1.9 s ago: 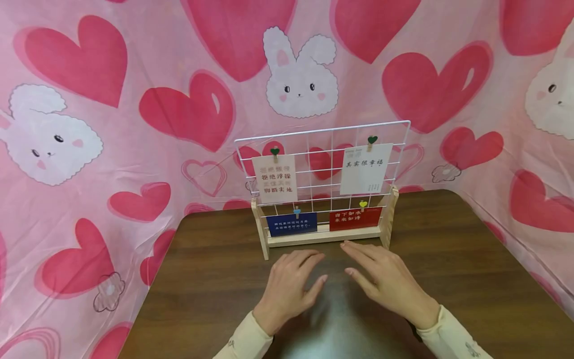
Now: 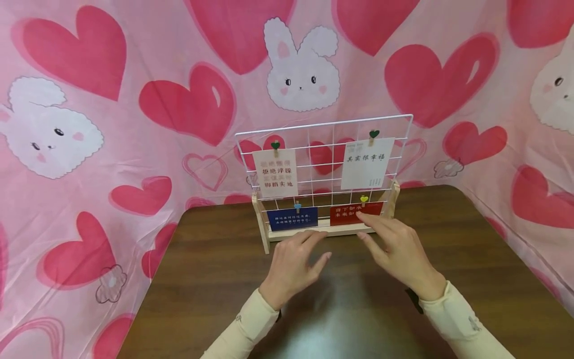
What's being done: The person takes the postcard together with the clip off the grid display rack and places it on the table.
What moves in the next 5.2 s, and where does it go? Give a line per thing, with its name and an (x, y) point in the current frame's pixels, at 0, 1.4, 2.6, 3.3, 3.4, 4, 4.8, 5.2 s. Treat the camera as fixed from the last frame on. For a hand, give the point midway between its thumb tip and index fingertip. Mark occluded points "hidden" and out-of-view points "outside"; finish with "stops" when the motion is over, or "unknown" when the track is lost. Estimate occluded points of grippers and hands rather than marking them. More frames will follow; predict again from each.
left hand: (331, 245) (340, 229) (341, 216) (342, 211) (342, 210) (341, 204) (343, 198) (344, 195)
right hand: (359, 226) (363, 218) (364, 206) (367, 201) (366, 200) (367, 190) (370, 180) (372, 175)

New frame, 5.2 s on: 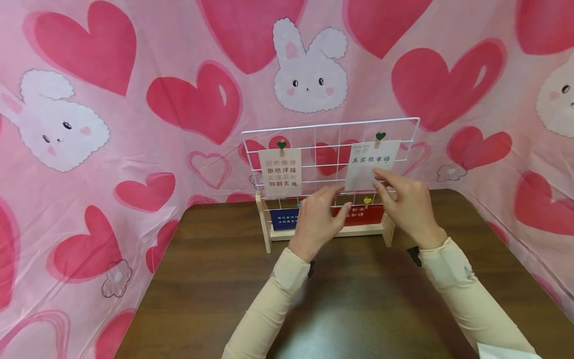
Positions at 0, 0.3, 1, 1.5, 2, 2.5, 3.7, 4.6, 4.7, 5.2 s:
left hand: (349, 196) (351, 194) (352, 190) (353, 184) (354, 182) (356, 182) (356, 178) stops
right hand: (377, 177) (383, 172) (395, 150) (390, 136) (385, 128) (380, 130) (380, 131) (379, 132) (380, 132) (384, 129)

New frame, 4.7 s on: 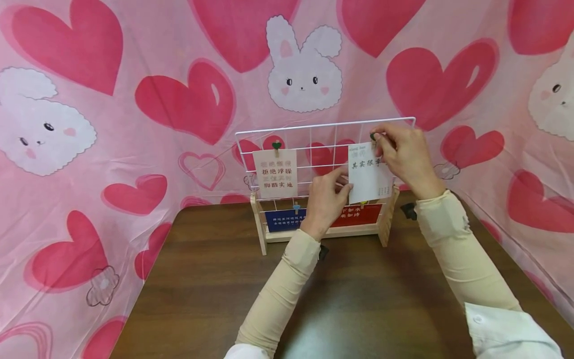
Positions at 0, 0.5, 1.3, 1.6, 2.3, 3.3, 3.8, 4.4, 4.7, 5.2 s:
white postcard with dark calligraphy: (370, 173) (370, 173) (370, 174) (368, 176) (359, 180) (355, 186) (351, 188) (343, 192) (340, 193) (336, 194)
green heart wooden clip: (373, 139) (376, 137) (388, 130) (391, 133) (392, 139) (396, 149) (397, 153) (397, 158) (396, 159) (390, 165)
left hand: (355, 177) (353, 177) (351, 181) (349, 183) (340, 187) (334, 193) (330, 195) (323, 200) (321, 201) (315, 202)
right hand: (376, 132) (380, 128) (392, 123) (396, 125) (397, 133) (402, 142) (403, 147) (404, 153) (402, 155) (396, 161)

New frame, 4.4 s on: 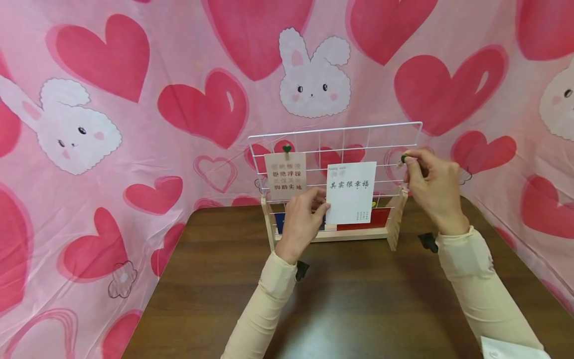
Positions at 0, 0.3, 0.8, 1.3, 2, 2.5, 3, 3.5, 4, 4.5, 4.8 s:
white postcard with dark calligraphy: (350, 193) (347, 194) (343, 195) (334, 198) (325, 200) (319, 206) (313, 209) (307, 211) (300, 215) (294, 216) (289, 218)
green heart wooden clip: (403, 161) (402, 162) (396, 167) (392, 173) (388, 178) (382, 181) (376, 184) (368, 190) (361, 196) (351, 204) (344, 210)
left hand: (331, 201) (329, 202) (323, 203) (315, 206) (306, 210) (299, 214) (293, 218) (288, 220) (280, 224) (275, 227) (270, 228)
right hand: (409, 156) (408, 157) (402, 164) (397, 169) (392, 175) (388, 179) (380, 182) (373, 187) (364, 193) (354, 201) (346, 206)

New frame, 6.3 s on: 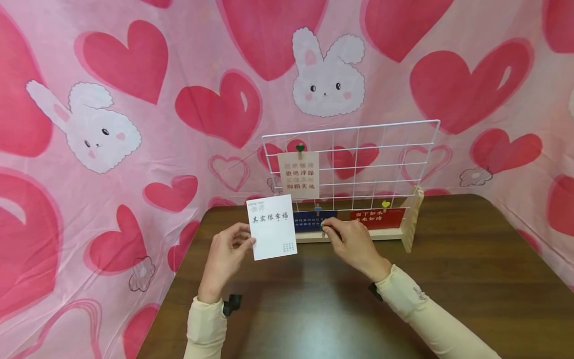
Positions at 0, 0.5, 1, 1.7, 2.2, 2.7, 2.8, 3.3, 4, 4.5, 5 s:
white postcard with dark calligraphy: (273, 227) (263, 231) (256, 235) (248, 238) (247, 239) (249, 243) (249, 244) (249, 248) (253, 251) stops
green heart wooden clip: (324, 229) (316, 237) (311, 241) (309, 242) (306, 242) (303, 242) (303, 242) (299, 243) (296, 242) (294, 244) (291, 246)
left hand: (253, 238) (245, 242) (238, 246) (230, 249) (228, 250) (229, 253) (230, 253) (230, 257) (236, 259) (238, 259) (241, 259)
right hand: (323, 229) (315, 237) (311, 240) (309, 241) (306, 241) (303, 241) (302, 241) (299, 242) (294, 241) (292, 242) (289, 246)

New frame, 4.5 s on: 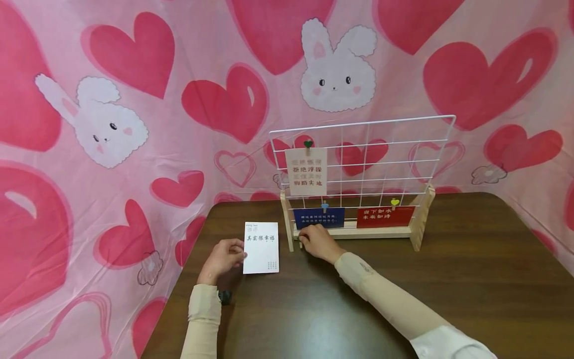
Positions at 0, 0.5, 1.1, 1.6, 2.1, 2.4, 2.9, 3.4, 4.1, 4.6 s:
white postcard with dark calligraphy: (261, 247) (263, 249) (265, 253) (263, 256) stops
left hand: (245, 255) (247, 255) (249, 260) (247, 263) (247, 264) (246, 264) (245, 260) (251, 247) (259, 240) (262, 234)

